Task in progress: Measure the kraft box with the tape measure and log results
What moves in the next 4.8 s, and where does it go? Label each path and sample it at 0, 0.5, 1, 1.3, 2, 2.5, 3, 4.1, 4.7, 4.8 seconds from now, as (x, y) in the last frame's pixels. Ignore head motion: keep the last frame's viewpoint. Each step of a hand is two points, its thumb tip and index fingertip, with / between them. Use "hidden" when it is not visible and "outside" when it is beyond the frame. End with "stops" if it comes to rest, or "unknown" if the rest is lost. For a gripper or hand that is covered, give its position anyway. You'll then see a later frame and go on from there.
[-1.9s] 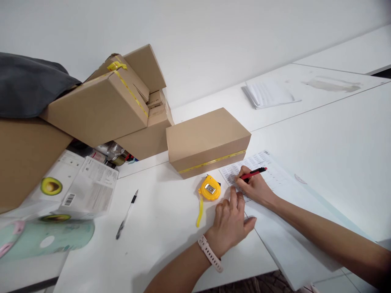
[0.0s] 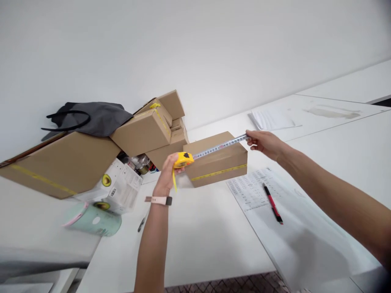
yellow tape measure: (184, 160) (167, 162) (174, 160) (181, 170) (224, 169) (228, 177) (224, 180) (220, 189) (240, 197) (244, 198)
kraft box with yellow tape stripe: (216, 160) (216, 160) (216, 160) (216, 160) (216, 160) (216, 160) (216, 160) (216, 151) stops
right hand: (243, 133)/(247, 141) (234, 141)/(240, 145) (231, 142)/(238, 148) (233, 134)/(237, 140) (209, 131)/(207, 131) (208, 138)/(206, 138) (210, 130)/(208, 129) (220, 127)/(215, 129) (222, 131)/(210, 130) (222, 131)/(210, 132)

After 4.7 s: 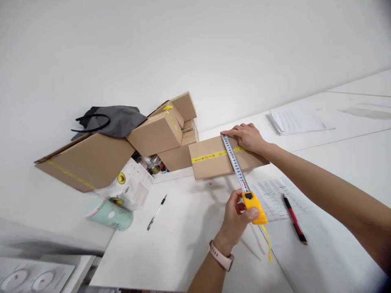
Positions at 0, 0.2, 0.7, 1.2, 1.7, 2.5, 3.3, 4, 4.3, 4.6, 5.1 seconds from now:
yellow tape measure: (254, 208) (259, 209) (248, 226) (257, 284) (259, 257) (221, 210) stops
red and black pen: (294, 218) (294, 218) (294, 218) (294, 218) (294, 218) (294, 215) (275, 192) stops
kraft box with yellow tape stripe: (227, 155) (227, 157) (225, 163) (228, 164) stops
left hand: (261, 210)/(252, 195) (268, 214)/(255, 196) (262, 236)/(247, 205) outside/(252, 252) (267, 285)/(239, 216) (272, 235)/(264, 214) (276, 237)/(262, 211) stops
right hand: (235, 134)/(222, 133) (235, 134)/(223, 134) (228, 144)/(227, 136) (283, 161)/(258, 158) (275, 228)/(265, 221) (278, 206)/(278, 198) (253, 191)/(263, 199) (254, 194)/(263, 200) stops

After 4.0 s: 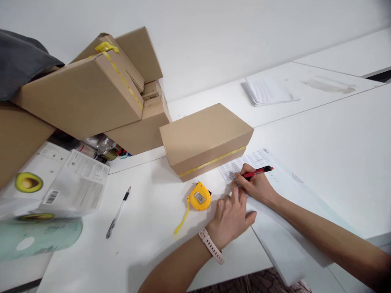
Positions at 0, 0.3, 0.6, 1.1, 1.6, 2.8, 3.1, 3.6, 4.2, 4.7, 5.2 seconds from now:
yellow tape measure: (200, 198) (200, 198) (200, 198) (200, 198) (200, 198) (200, 198) (200, 198) (203, 197) (236, 239) (131, 156) (146, 149)
red and black pen: (256, 172) (257, 170) (257, 171) (258, 170) (258, 170) (258, 169) (275, 176) (278, 190) (286, 196) stops
left hand: (254, 213)/(241, 189) (254, 213)/(240, 188) (254, 212)/(240, 188) (254, 212)/(241, 187) (253, 212)/(241, 187) (254, 212)/(241, 188) (254, 212)/(242, 189) (210, 204)/(202, 184) (251, 261)/(235, 215) (126, 146)/(131, 143) unknown
right hand: (235, 174)/(244, 179) (236, 174)/(244, 179) (236, 173)/(244, 179) (237, 172)/(245, 178) (238, 173)/(246, 178) (238, 173)/(247, 178) (253, 167)/(255, 169) (276, 186)/(262, 182) (264, 226)/(248, 214) (241, 101)/(248, 105) (225, 114)/(228, 119)

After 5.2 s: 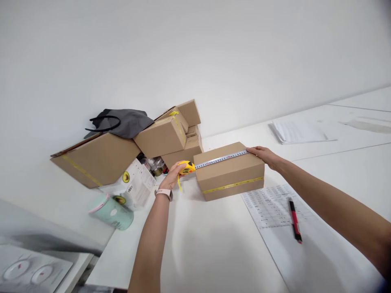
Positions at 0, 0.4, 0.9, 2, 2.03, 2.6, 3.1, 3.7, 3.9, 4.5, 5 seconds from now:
yellow tape measure: (186, 168) (187, 168) (241, 218) (212, 208) (208, 208) (199, 179) (247, 212) (257, 217) (254, 220) (264, 267) (263, 242)
kraft box with yellow tape stripe: (230, 171) (230, 171) (230, 171) (230, 171) (230, 171) (234, 162) (229, 161) (229, 163) (229, 163) (226, 168) (226, 168)
right hand: (245, 149)/(249, 153) (244, 150)/(251, 154) (223, 144)/(227, 148) (254, 137)/(248, 140) (258, 140)/(251, 143) (246, 135)/(250, 143) (242, 139)/(228, 134) (240, 142)/(226, 140) (237, 142)/(229, 139) (275, 157)/(258, 160) (276, 226)/(290, 241)

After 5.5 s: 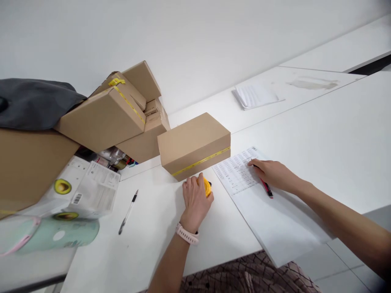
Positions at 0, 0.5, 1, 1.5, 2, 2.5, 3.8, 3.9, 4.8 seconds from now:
red and black pen: (265, 184) (249, 155) (252, 162) (248, 164) (248, 164) (248, 164) (250, 162) (250, 162) (274, 183)
left hand: (209, 192)/(204, 175) (249, 201)/(238, 181) (249, 201)/(238, 180) (249, 201)/(239, 181) (249, 201)/(239, 181) (249, 200)/(238, 181) (250, 200)/(238, 181) (250, 200)/(238, 181) (213, 193)/(206, 177)
right hand: (251, 168)/(249, 168) (235, 162)/(240, 168) (233, 166)/(241, 171) (232, 167)/(240, 173) (233, 168)/(240, 173) (233, 167)/(240, 173) (234, 166)/(242, 171) (234, 166)/(242, 172) (275, 170)/(262, 168)

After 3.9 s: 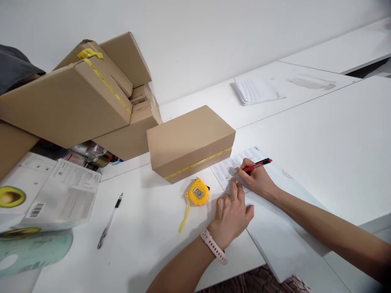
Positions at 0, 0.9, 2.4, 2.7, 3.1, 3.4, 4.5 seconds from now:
yellow tape measure: (199, 193) (203, 194) (130, 152) (129, 154) (171, 197) (210, 195) (172, 208)
red and black pen: (255, 165) (296, 202) stops
left hand: (250, 206)/(238, 184) (211, 199)/(204, 181) (124, 144)/(130, 143) (125, 144)/(130, 143) (170, 211)/(176, 185) (211, 204)/(218, 184) (179, 211)/(168, 182)
right hand: (235, 168)/(244, 175) (280, 174)/(265, 171) (208, 116)/(213, 125) (207, 117)/(214, 126) (200, 105)/(211, 116) (173, 113)/(184, 122) (198, 95)/(194, 101)

